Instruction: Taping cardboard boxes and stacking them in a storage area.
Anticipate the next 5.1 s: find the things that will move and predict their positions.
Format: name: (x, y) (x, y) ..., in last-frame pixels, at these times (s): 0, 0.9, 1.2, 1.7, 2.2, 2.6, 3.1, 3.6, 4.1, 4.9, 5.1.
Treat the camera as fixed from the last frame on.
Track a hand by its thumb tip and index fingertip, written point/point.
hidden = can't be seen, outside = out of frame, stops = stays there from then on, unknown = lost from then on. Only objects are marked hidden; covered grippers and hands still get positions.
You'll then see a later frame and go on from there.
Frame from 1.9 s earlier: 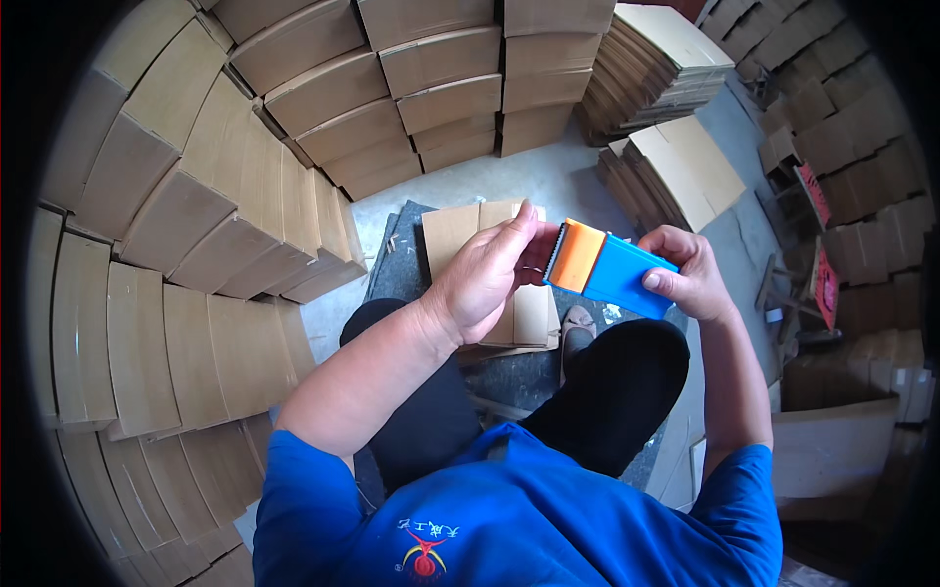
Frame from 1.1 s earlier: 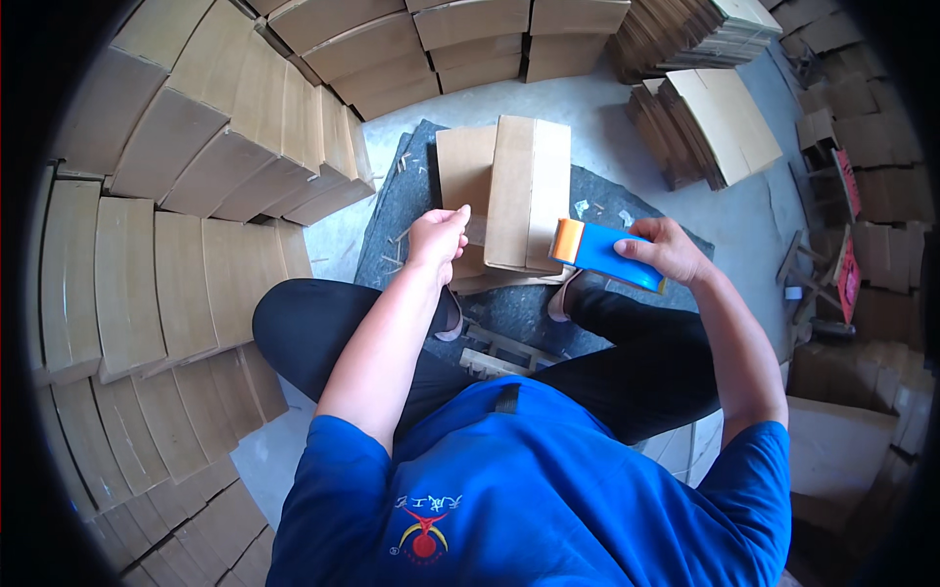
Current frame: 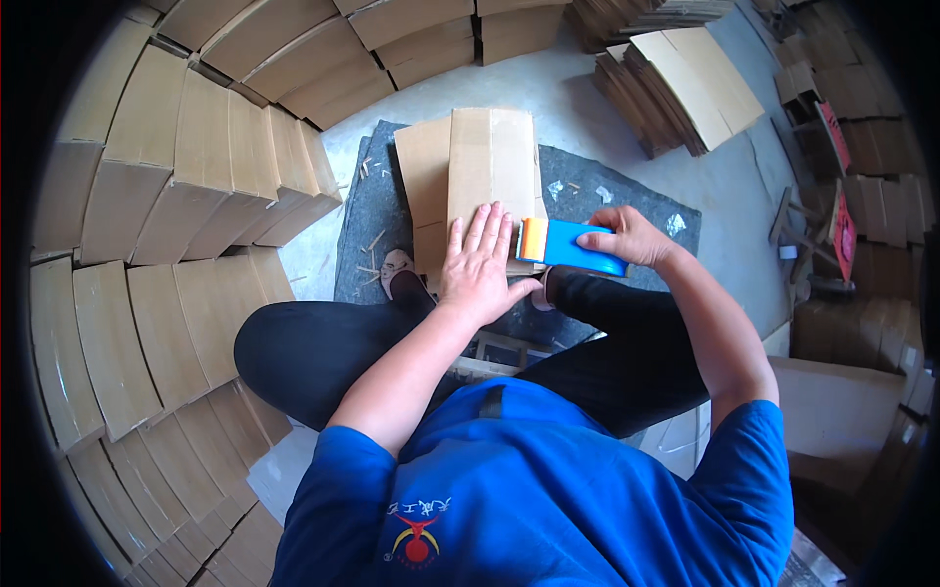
blue and orange tape dispenser: (570, 245) (569, 286) (563, 313) (564, 295) (571, 227) (572, 225) (566, 200) (626, 236) (631, 195) (537, 226) (535, 187)
brown cardboard box: (492, 188) (494, 189) (503, 185) (482, 195) (463, 206) (452, 222) (455, 212) (490, 184) (497, 182) (468, 182) (468, 182)
left hand: (535, 281)/(506, 212) (499, 274)/(501, 216) (500, 278)/(501, 212) (472, 137)/(443, 101) (418, 159)/(392, 129) (409, 182)/(389, 148) (422, 165)/(395, 136) (428, 151)/(404, 158) (460, 155)/(473, 170) (477, 201)/(490, 199) (402, 166)/(408, 166)
right hand: (579, 242)/(588, 240) (529, 282)/(534, 242) (511, 323)/(513, 305) (509, 305)/(515, 295) (536, 247)/(510, 210) (534, 234)/(516, 199) (527, 227)/(525, 220) (582, 246)/(584, 231) (642, 201)/(644, 170) (546, 222)/(560, 201) (532, 174)/(557, 157)

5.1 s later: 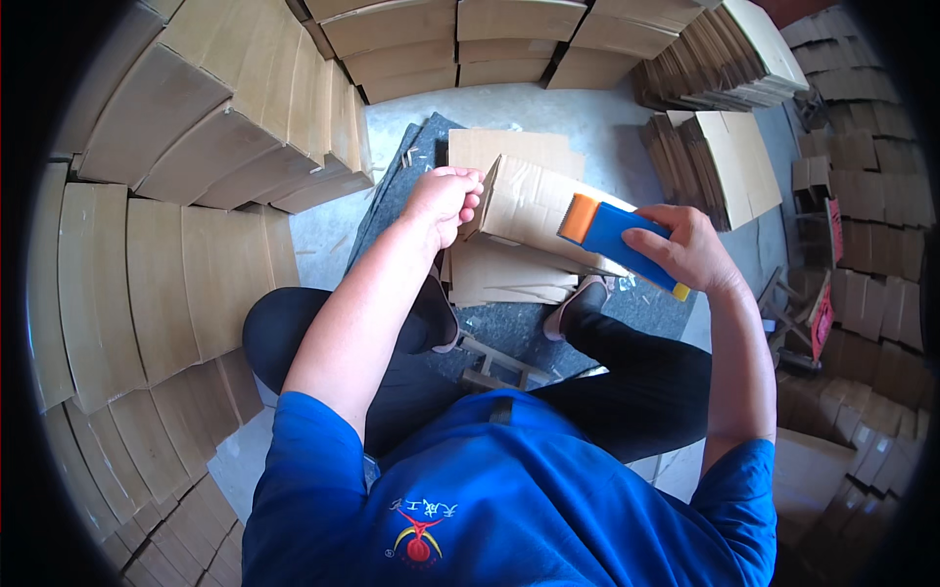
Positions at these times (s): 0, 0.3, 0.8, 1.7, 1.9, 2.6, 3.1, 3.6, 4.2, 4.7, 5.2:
blue and orange tape dispenser: (620, 242) (598, 211) (570, 204) (591, 210) (591, 210) (577, 204) (577, 207) (642, 239) (659, 258) (663, 259) (669, 267)
brown cardboard box: (551, 216) (551, 216) (551, 216) (536, 212) (535, 211) (553, 224) (559, 222) (561, 221) (585, 224) (577, 222) (584, 221)
left hand: (480, 175)/(483, 176) (474, 164)/(470, 168) (475, 179)/(471, 180) (484, 187)/(488, 185) (487, 186)/(491, 185) (504, 185)/(495, 178) (516, 177)/(475, 152) (514, 180)/(469, 157) (516, 180)/(511, 140) (629, 274)/(626, 207) (623, 267)/(637, 210)
right hand: (626, 233)/(637, 217) (594, 201)/(606, 194) (577, 199)/(589, 189) (500, 243)/(485, 220) (514, 248)/(490, 216) (591, 197)/(611, 181) (567, 190)/(596, 180) (651, 233)/(658, 232) (675, 257)/(675, 261) (675, 259)/(671, 263) (682, 268)/(676, 267)

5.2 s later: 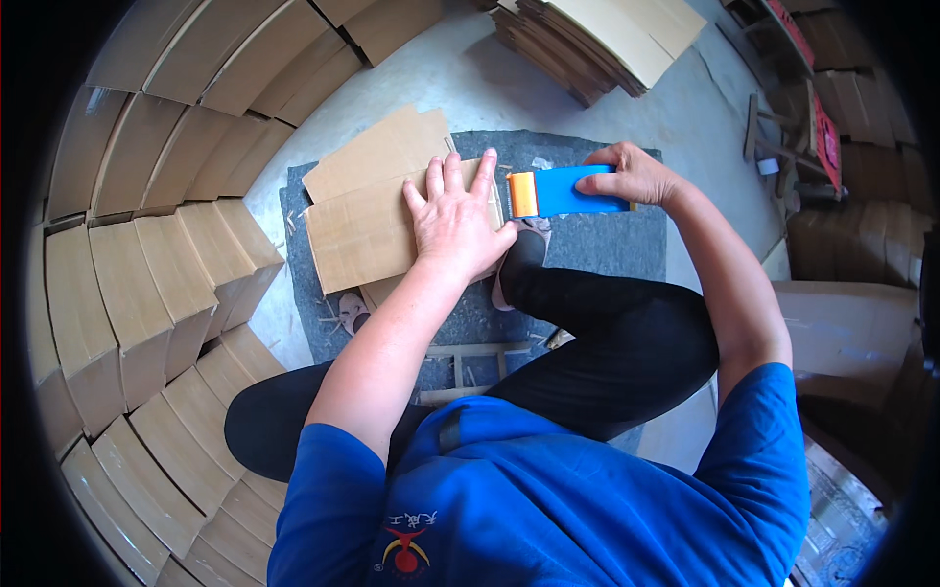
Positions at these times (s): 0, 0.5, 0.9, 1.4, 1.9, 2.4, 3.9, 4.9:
blue and orange tape dispenser: (567, 191) (599, 192) (613, 192) (606, 195) (539, 210) (572, 220) (584, 231) (584, 231)
brown cardboard box: (399, 227) (396, 229) (395, 230) (395, 229) (397, 232) (393, 230) (413, 220) (433, 281)
left hand: (508, 223)/(486, 152) (498, 223)/(495, 189) (501, 229)/(493, 208) (500, 227)/(498, 179) (472, 219)/(485, 163) (455, 217)/(467, 201) (373, 233)/(331, 207) (361, 255)/(361, 274)
right hand: (581, 186)/(584, 181) (614, 187)/(616, 182) (629, 188)/(635, 188) (609, 190)/(628, 178) (522, 229)/(533, 189) (529, 231)/(518, 194) (488, 157)/(499, 145) (468, 209)/(479, 206)

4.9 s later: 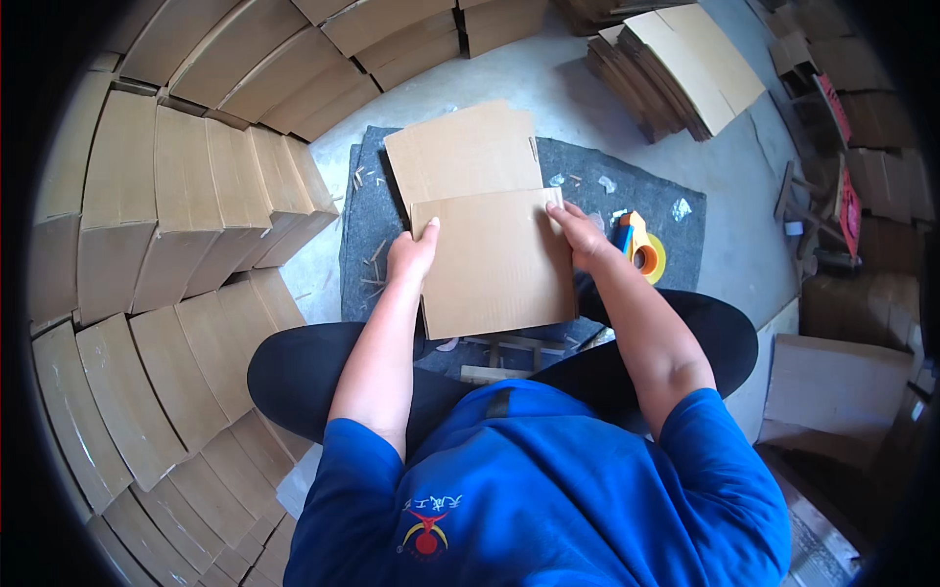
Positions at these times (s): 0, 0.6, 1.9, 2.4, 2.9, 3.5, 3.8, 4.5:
brown cardboard box: (493, 263) (481, 214) hidden hidden hidden hidden hidden hidden
brown cardboard box: (458, 157) (458, 157) (458, 157) (458, 157) (458, 157) (474, 197) (469, 195) (468, 203)
left hand: (433, 220)/(423, 241) (360, 215)/(353, 219) (492, 237)/(506, 213) (443, 252)/(463, 212) (303, 170)/(326, 160) (392, 266)/(393, 261) (425, 248)/(423, 243) (471, 249)/(452, 251)

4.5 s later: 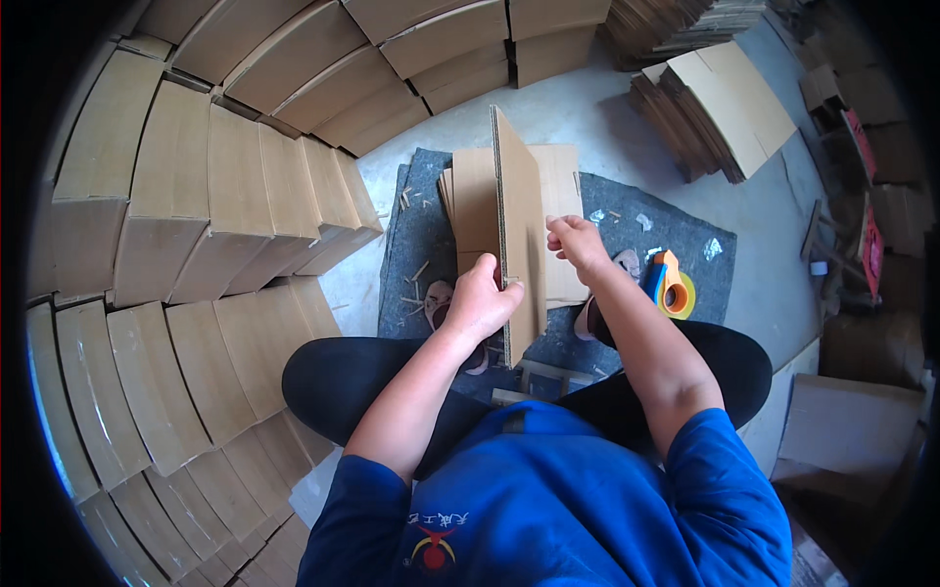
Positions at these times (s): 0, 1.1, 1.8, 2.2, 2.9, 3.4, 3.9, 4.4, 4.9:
brown cardboard box: (517, 235) (564, 247) (539, 245) (550, 254) (541, 235) (530, 235) (528, 250) (529, 231) (535, 238)
left hand: (517, 280)/(498, 280) (557, 231)/(548, 232) (489, 192)/(480, 199) (549, 323)/(544, 305) (534, 249)/(530, 240) (537, 231)/(532, 179) (515, 228)/(473, 194) (549, 245)/(533, 208) (551, 251)/(538, 213)
right hand: (548, 214)/(547, 230) (564, 213)/(563, 207) (575, 271)/(585, 261) (576, 274)/(587, 263) (569, 273)/(578, 253) (565, 278)/(576, 252) (549, 279)/(564, 237) (564, 302)/(555, 244) (579, 299)/(571, 264)

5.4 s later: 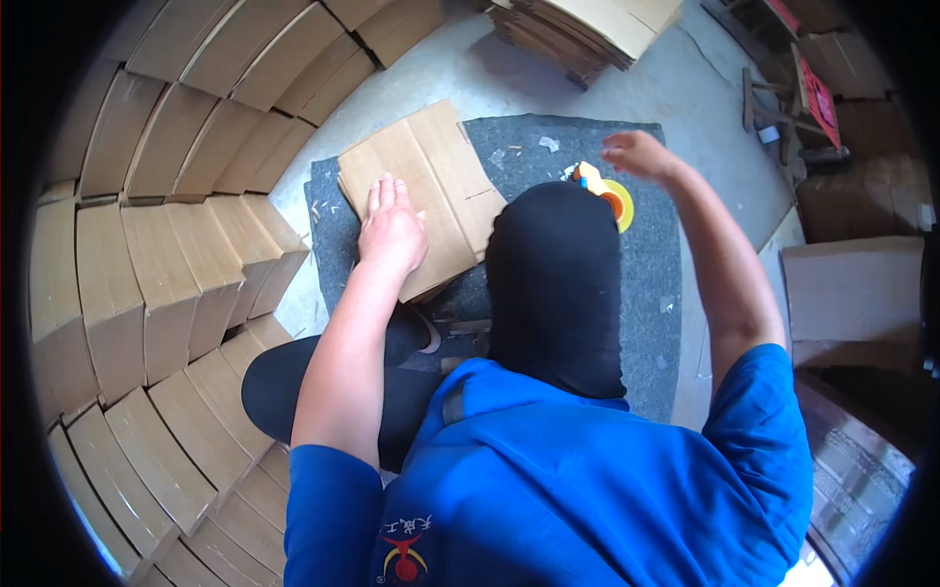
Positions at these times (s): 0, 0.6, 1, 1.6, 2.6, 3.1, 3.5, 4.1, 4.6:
blue and orange tape dispenser: (605, 195) (590, 199) (596, 184) (504, 147) (520, 83) (532, 109) (443, 158) (425, 184) (430, 181)
brown cardboard box: (404, 208) (392, 202) (386, 187) (372, 187) stops
left hand: (418, 214)/(395, 180) (400, 224)/(384, 198) (393, 243)/(393, 200) (363, 106)/(431, 115) (334, 159)/(368, 144) (328, 159)/(385, 121) (304, 176)/(385, 164) (351, 189)/(370, 186) (335, 199)/(354, 215)
right hand: (600, 154)/(603, 147) (573, 223)/(590, 212) (588, 208)/(603, 209) (567, 165)/(545, 149) (523, 86)/(477, 72) (606, 67)/(538, 84) (481, 147)/(508, 121) (425, 158)/(483, 144) (439, 158)/(485, 145)

